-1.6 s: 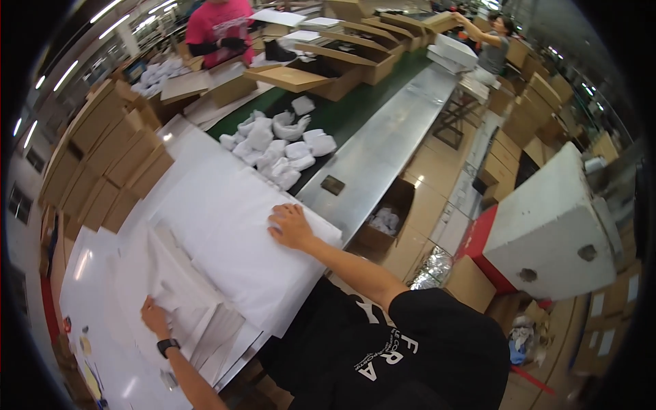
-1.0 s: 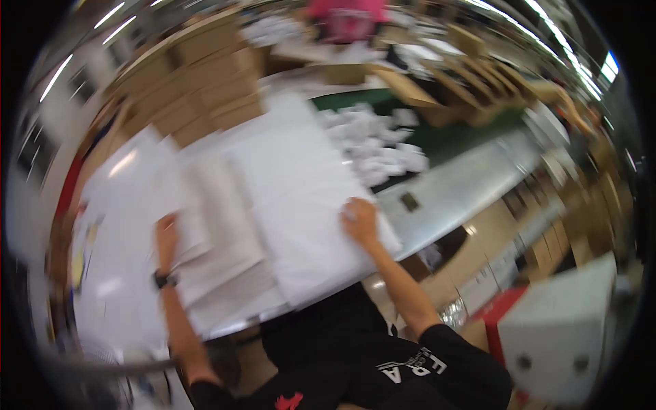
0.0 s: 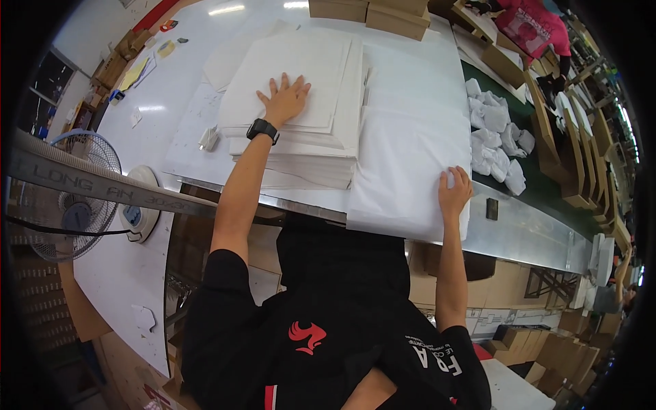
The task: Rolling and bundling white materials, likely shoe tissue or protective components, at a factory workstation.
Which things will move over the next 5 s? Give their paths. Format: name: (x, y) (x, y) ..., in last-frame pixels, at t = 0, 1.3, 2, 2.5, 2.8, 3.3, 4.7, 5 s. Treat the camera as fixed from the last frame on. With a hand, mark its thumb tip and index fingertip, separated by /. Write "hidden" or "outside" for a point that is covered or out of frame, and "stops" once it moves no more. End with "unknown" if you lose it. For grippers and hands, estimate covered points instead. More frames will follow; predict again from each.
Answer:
off-white stuffing paper sheet: (287, 82) (282, 72) (319, 80) (305, 25) (353, 101) (445, 168) (414, 187) (426, 182)
white wrapping tissue sheet: (413, 138) (413, 138) (413, 138) (413, 138) (413, 138) (413, 138) (413, 138) (407, 183)
left hand: (307, 92)/(300, 80) (302, 91)/(302, 87) (285, 72)/(288, 75) (230, 19)/(230, 9) (240, 64)/(252, 47) (402, 186)/(404, 180) (396, 202)/(406, 197) (411, 177)/(408, 173)
right hand: (444, 176)/(451, 170) (444, 177)/(451, 172) (311, 101)/(323, 97) (344, 125)/(374, 98) (338, 155)/(342, 109) (442, 171)/(449, 165) (422, 221)/(417, 208) (406, 212)/(424, 191)

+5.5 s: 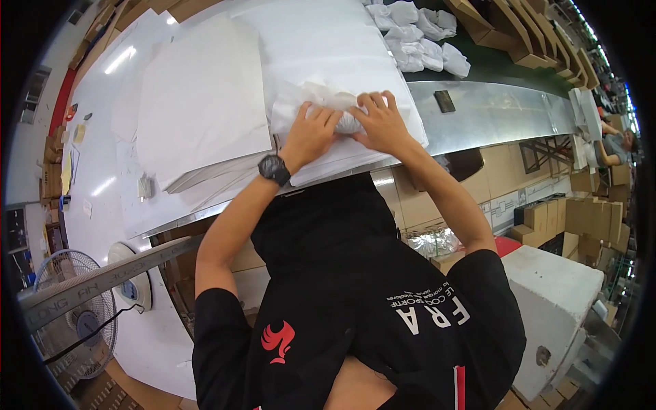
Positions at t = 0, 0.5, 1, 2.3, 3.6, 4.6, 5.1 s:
white wrapping tissue sheet: (338, 102) (344, 108) (341, 86) (350, 122) (319, 120) hidden hidden
off-white stuffing paper sheet: (203, 97) (203, 97) (203, 97) (203, 97) (203, 97) (129, 84) (174, 84)
left hand: (339, 142)/(343, 116) (335, 122)/(334, 104) (336, 97)/(327, 82) (362, 127)/(349, 110) (307, 85)/(333, 101) (80, 95)/(76, 91) (228, 87)/(218, 86)
right hand: (356, 137)/(354, 111) (351, 109)/(366, 101) (349, 96)/(357, 85) (399, 93)/(379, 103) (342, 132)/(352, 102) (356, 94)/(359, 91) (378, 100)/(381, 97)

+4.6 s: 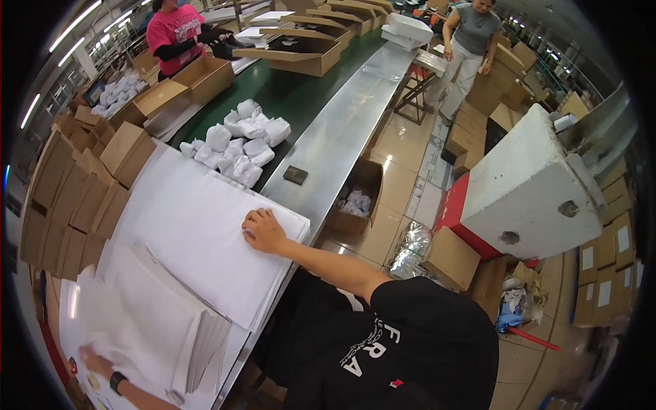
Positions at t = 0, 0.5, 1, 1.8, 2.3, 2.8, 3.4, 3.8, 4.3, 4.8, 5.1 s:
off-white stuffing paper sheet: (113, 323) (141, 311) (166, 307) (234, 194) (261, 212) (254, 273) hidden hidden hidden hidden hidden
white wrapping tissue sheet: (205, 231) (205, 231) (205, 231) (205, 231) (205, 231) (205, 231) (242, 252) (237, 255) (231, 250) (235, 253) (230, 270)
left hand: (84, 342)/(79, 340) (174, 291)/(168, 294) (159, 321)/(172, 319) (255, 265)/(255, 262) (285, 282)/(272, 266) (278, 295)/(267, 287) (240, 245)/(230, 244) (253, 260)/(233, 246) (242, 257)/(228, 246) (245, 252)/(239, 254) (248, 263)/(229, 254)
right hand: (247, 234)/(247, 230) (265, 221)/(264, 217) (229, 255)/(216, 225) (239, 181)/(253, 163) (265, 193)/(289, 184) (284, 273)/(264, 259) (260, 261)/(244, 248) (262, 252)/(242, 239) (245, 240)/(242, 226) (249, 236)/(248, 228) (246, 258)/(236, 248)

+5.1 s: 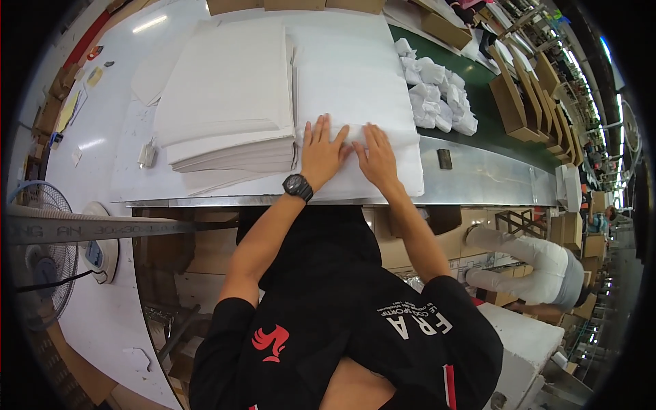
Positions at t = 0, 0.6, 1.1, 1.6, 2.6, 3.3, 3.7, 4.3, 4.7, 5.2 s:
white wrapping tissue sheet: (351, 138) (365, 143) (358, 167) (339, 185) (451, 117) (492, 127) stops
off-white stuffing paper sheet: (226, 84) (226, 84) (226, 84) (226, 84) (226, 84) (205, 31) (220, 52) (290, 88) (316, 118) (393, 119)
left hand: (348, 148)/(346, 125) (367, 147)/(321, 111) (367, 173)/(361, 140) (323, 130)/(344, 169) (298, 93)/(297, 80) (149, 25)/(152, 25) (230, 79)/(220, 73) (226, 66)/(231, 63) (277, 116)/(274, 105) (359, 157)/(357, 151)
right hand: (354, 144)/(357, 129) (387, 147)/(380, 125) (399, 147)/(385, 147) (365, 140)/(355, 127) (430, 111)/(443, 114) (375, 138)/(382, 133) (371, 135)/(377, 130) (350, 115)/(363, 97) (329, 132)/(333, 103) (379, 135)/(404, 123)

